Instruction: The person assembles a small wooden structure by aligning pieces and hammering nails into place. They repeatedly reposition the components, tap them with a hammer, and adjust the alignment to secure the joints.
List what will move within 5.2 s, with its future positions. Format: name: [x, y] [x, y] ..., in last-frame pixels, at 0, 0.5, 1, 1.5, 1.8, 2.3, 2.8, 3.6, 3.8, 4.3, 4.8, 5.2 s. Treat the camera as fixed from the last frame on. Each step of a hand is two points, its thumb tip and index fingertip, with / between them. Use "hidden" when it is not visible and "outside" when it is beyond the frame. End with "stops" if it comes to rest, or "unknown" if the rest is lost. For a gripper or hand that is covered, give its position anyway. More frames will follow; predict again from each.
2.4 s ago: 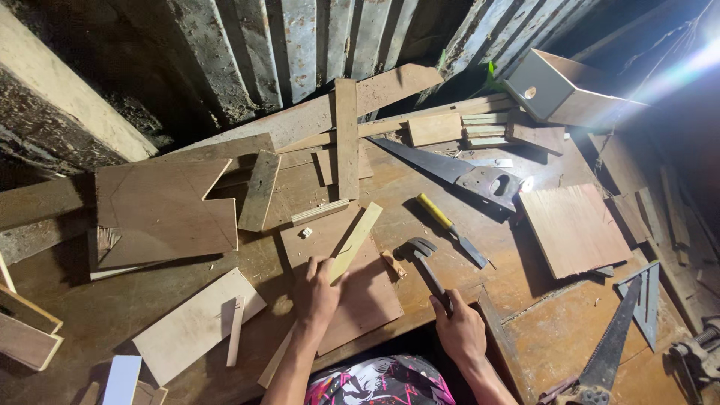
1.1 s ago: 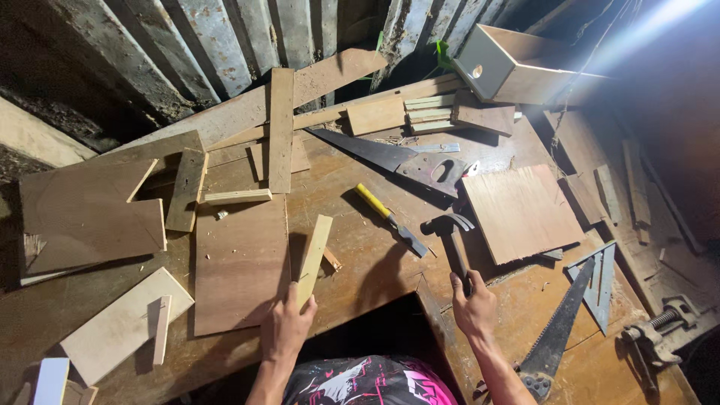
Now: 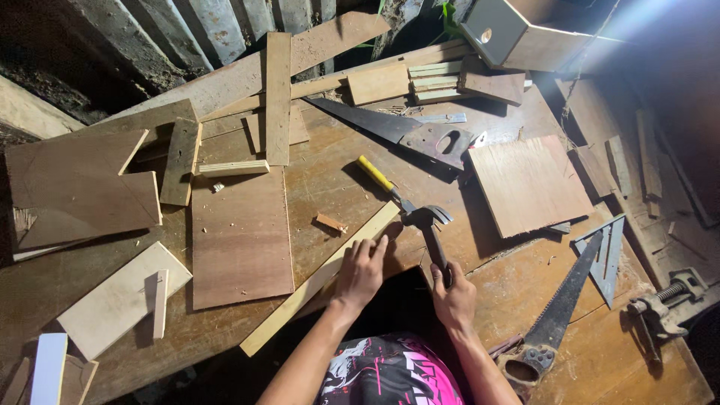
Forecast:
claw hammer: [433, 240] [430, 240] [415, 244] [415, 243] [410, 243] [398, 253] [390, 254] [389, 254] [392, 254] [385, 256] [386, 269] [390, 262]
left hand: [376, 259]/[382, 240] [382, 253]/[376, 252] [347, 241]/[347, 240] [351, 237]/[348, 234] [352, 237]/[351, 231] [349, 241]/[350, 237] [350, 242]/[349, 238] [350, 249]/[343, 238] [342, 264]/[323, 242] [332, 274]/[319, 257] stops
right hand: [434, 265]/[442, 261] [433, 269]/[441, 265] [421, 270]/[429, 265] [421, 272]/[428, 266] [417, 272]/[425, 265] [405, 274]/[414, 263] [402, 276]/[410, 262] [400, 278]/[408, 267] [402, 279]/[410, 270] [388, 286]/[398, 282] [379, 297]/[391, 287] [385, 296]/[396, 290]

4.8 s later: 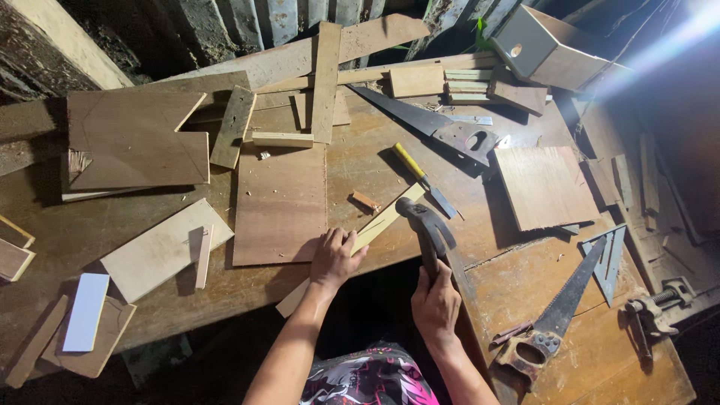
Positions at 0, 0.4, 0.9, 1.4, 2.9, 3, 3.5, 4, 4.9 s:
claw hammer: [428, 242] [432, 236] [428, 236] [421, 237] [424, 256] [426, 257] [421, 242] [436, 244] [434, 254]
right hand: [420, 267]/[430, 259] [426, 266]/[434, 262] [423, 265]/[433, 260] [420, 266]/[427, 266] [423, 279]/[428, 282] [423, 281]/[429, 284] [412, 264]/[420, 266] [415, 259]/[423, 261] [437, 274]/[433, 287]

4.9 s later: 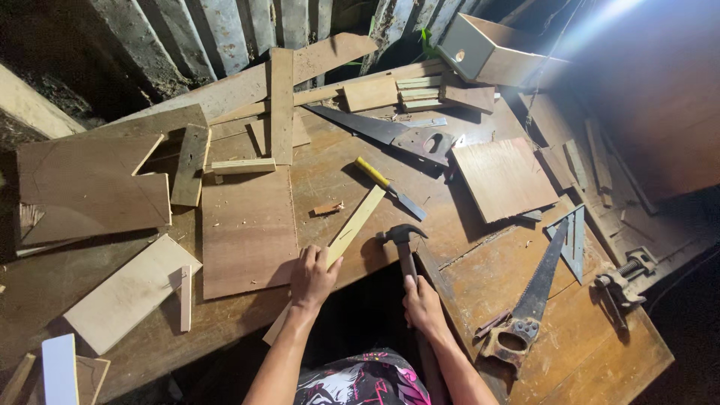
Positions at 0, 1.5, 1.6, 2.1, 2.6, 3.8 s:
claw hammer: [406, 259] [405, 257] [404, 257] [405, 229] [381, 189] [371, 188]
long pale wooden strip: [327, 261] [330, 245] [320, 249] [247, 215] [245, 197] [250, 188]
left hand: [342, 259]/[328, 254] [333, 244]/[333, 248] [319, 244]/[326, 253] [245, 210]/[247, 207] [245, 191]/[243, 195] [259, 194]/[238, 186]
right hand: [411, 278]/[410, 291] [405, 268]/[397, 282] [406, 267]/[398, 282] [405, 244]/[401, 260] [385, 203]/[384, 212] [381, 205]/[388, 211]

